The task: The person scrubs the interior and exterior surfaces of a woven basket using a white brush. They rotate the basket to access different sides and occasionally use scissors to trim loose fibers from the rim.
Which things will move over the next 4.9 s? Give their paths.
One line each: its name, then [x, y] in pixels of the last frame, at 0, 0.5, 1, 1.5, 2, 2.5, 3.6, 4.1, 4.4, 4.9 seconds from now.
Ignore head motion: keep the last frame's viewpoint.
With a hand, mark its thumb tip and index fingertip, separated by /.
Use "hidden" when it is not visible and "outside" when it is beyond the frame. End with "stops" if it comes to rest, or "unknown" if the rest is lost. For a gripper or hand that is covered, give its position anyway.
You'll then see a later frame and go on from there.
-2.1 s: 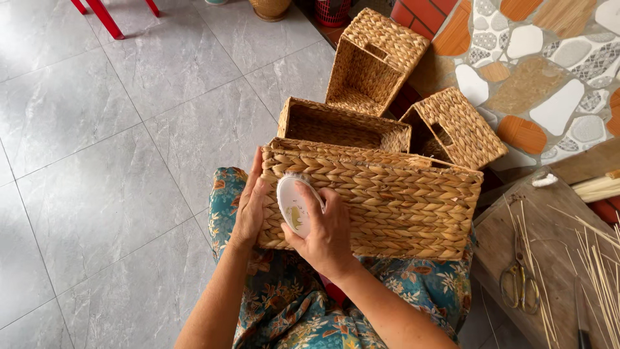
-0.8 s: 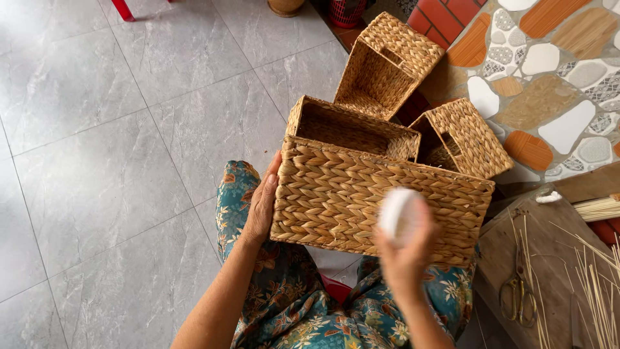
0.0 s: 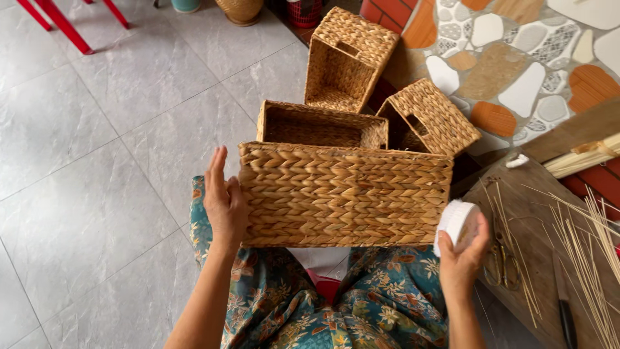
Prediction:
large woven basket: [344, 196] [329, 192] [378, 168] [387, 216] [370, 203] [373, 191] [334, 204] [330, 201] [346, 205] [352, 206]
white oval brush: [457, 227] [450, 230] [471, 227] [472, 212] [473, 194] [344, 209] [481, 226] stops
metal scissors: [498, 247] [498, 247] [498, 247] [498, 247] [498, 247] [498, 247] [502, 247] [497, 256] [566, 279] [487, 226]
left hand: [242, 170]/[227, 143] [439, 160]/[423, 157] [417, 74]/[410, 90] [332, 146]/[324, 165] [307, 129]/[310, 154] [302, 124]/[308, 153] [260, 160]/[272, 169] [271, 167]/[278, 169] [272, 164]/[277, 161] [277, 160]/[283, 156]
right hand: [441, 233]/[482, 213] [444, 234]/[469, 218] [478, 233]/[478, 212] [496, 224]/[467, 203] [480, 202]/[481, 186] [332, 227]/[359, 195] [488, 252]/[511, 248] [496, 273]/[508, 264] [563, 289]/[574, 270] [510, 271]/[500, 219]

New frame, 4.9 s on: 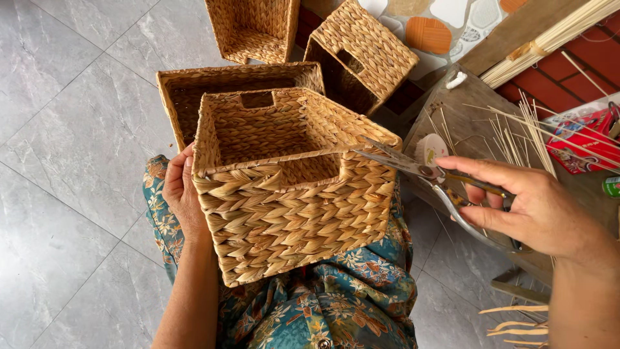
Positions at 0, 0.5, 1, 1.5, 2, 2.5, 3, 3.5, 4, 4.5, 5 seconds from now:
large woven basket: [294, 184] [297, 183] [299, 184] [298, 184] [298, 183] [299, 181] [297, 186] [301, 182] [301, 187] [309, 192] [327, 202]
metal scissors: [434, 176] [433, 164] [439, 163] [435, 159] [443, 141] [398, 204] [396, 207] [391, 202] [391, 205] [391, 211] [397, 213]
left hand: [189, 157]/[197, 149] [190, 158]/[198, 148] [191, 158]/[198, 148] [191, 157]/[198, 147] [192, 157]/[198, 146] [192, 152]/[199, 143] [159, 171]/[156, 162] [317, 217]/[319, 202] [318, 215]/[316, 207] [324, 214]/[321, 205] [325, 170]/[317, 176]
right hand: [462, 216]/[446, 165] [468, 193]/[443, 150] [476, 187]/[451, 152] [467, 199]/[439, 149] [468, 166]/[441, 126] [416, 228]/[407, 189] [412, 223]/[405, 194] [406, 216]/[399, 191] [405, 215]/[394, 192] [398, 219]/[386, 197] [398, 220]/[398, 197]

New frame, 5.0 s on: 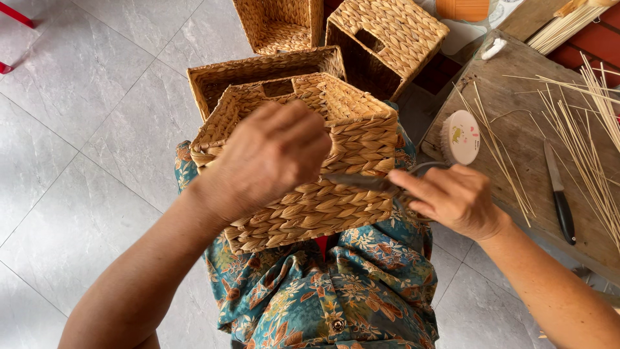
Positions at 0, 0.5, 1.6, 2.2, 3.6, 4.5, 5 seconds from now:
large woven basket: [300, 160] [300, 160] [281, 172] [291, 159] [286, 167] [279, 169] [282, 163]
white oval brush: [461, 137] [461, 137] [461, 137] [455, 130] [256, 198] [305, 161] [348, 169]
metal scissors: [392, 185] [421, 150] [503, 150] [486, 165] stops
left hand: [316, 143]/[307, 150] [285, 131]/[290, 126] [202, 206]/[203, 193] [208, 197]/[212, 171] [217, 212]/[214, 174] [204, 225]/[211, 168] [209, 222]/[213, 169]
right hand: [405, 198]/[398, 171] [422, 181]/[426, 134] [498, 168]/[516, 154] [447, 141]/[462, 125] [246, 219]/[258, 179] [296, 181]/[323, 141] [330, 188]/[369, 154]

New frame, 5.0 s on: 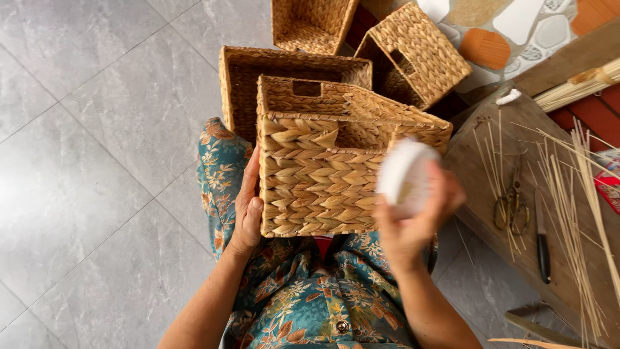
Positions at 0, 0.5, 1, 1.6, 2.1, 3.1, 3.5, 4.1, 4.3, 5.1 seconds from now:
large woven basket: [347, 158] [347, 156] [348, 160] [351, 158] [352, 159] [338, 159] [340, 159] [331, 157] [341, 157] [346, 160]
white oval brush: [407, 177] [400, 173] [280, 222] [325, 220] [437, 201] [403, 161] [264, 157] [360, 188] [268, 216] [311, 222]
left hand: [257, 202]/[257, 150] [260, 199]/[259, 152] [260, 181]/[247, 135] [285, 126]/[281, 99] [280, 132]/[276, 104] [250, 126]/[268, 107] [246, 124]/[259, 105] [252, 127]/[266, 110] [248, 125]/[263, 109] [260, 128]/[266, 108]
right hand: [381, 192]/[433, 167] [378, 187]/[423, 156] [276, 244]/[283, 209] [313, 243]/[337, 210] [415, 214]/[463, 190] [374, 176]/[427, 144] [246, 187]/[272, 142] [327, 206]/[368, 174] [257, 243]/[267, 203] [302, 243]/[319, 210]

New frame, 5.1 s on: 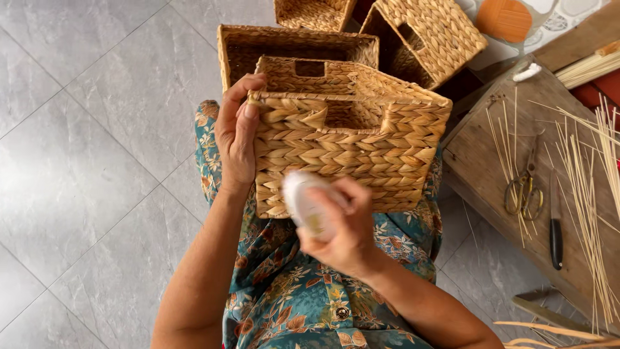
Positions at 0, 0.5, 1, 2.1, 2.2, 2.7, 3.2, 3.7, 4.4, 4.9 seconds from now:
large woven basket: [347, 139] [348, 139] [342, 139] [348, 142] [348, 142] [341, 148] [344, 147] [343, 146] [340, 147] [334, 146]
white oval brush: [313, 205] [340, 182] [409, 145] [376, 159] [437, 162] [286, 196] [309, 212] [422, 202] [429, 172] [409, 149]
left hand: [254, 106]/[259, 83] [254, 105]/[259, 83] [251, 104]/[258, 82] [248, 107]/[268, 89] [248, 110]/[267, 93] [236, 108]/[253, 92] [240, 112]/[256, 96] [240, 114]/[255, 97] [240, 110]/[256, 92] [236, 107]/[253, 92]
right hand: [303, 226]/[319, 192] [329, 198]/[357, 171] [379, 159]/[432, 130] [359, 167]/[396, 141] [409, 177]/[460, 151] [280, 211]/[293, 179] [300, 229]/[307, 203] [395, 211]/[434, 190] [404, 178]/[453, 150] [389, 162]/[435, 132]

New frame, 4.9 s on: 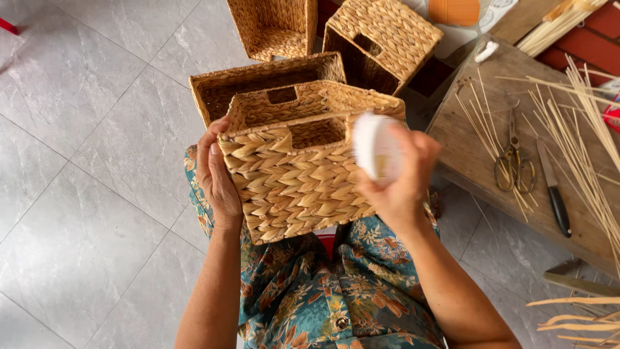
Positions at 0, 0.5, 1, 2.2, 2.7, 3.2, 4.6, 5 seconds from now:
white oval brush: [379, 148] [241, 172] [389, 149] [315, 219] [281, 226] [408, 171] [313, 203] [305, 194]
left hand: [212, 144]/[226, 127] [215, 146]/[223, 125] [219, 145]/[230, 126] [212, 148]/[225, 129] [208, 147]/[218, 128] [204, 147]/[214, 127] stops
right hand: [366, 165]/[395, 129] [238, 195]/[243, 153] [372, 167]/[406, 133] [307, 233]/[320, 207] [284, 250]/[282, 217] [392, 189]/[428, 156] [311, 223]/[319, 187] [301, 210]/[313, 178]

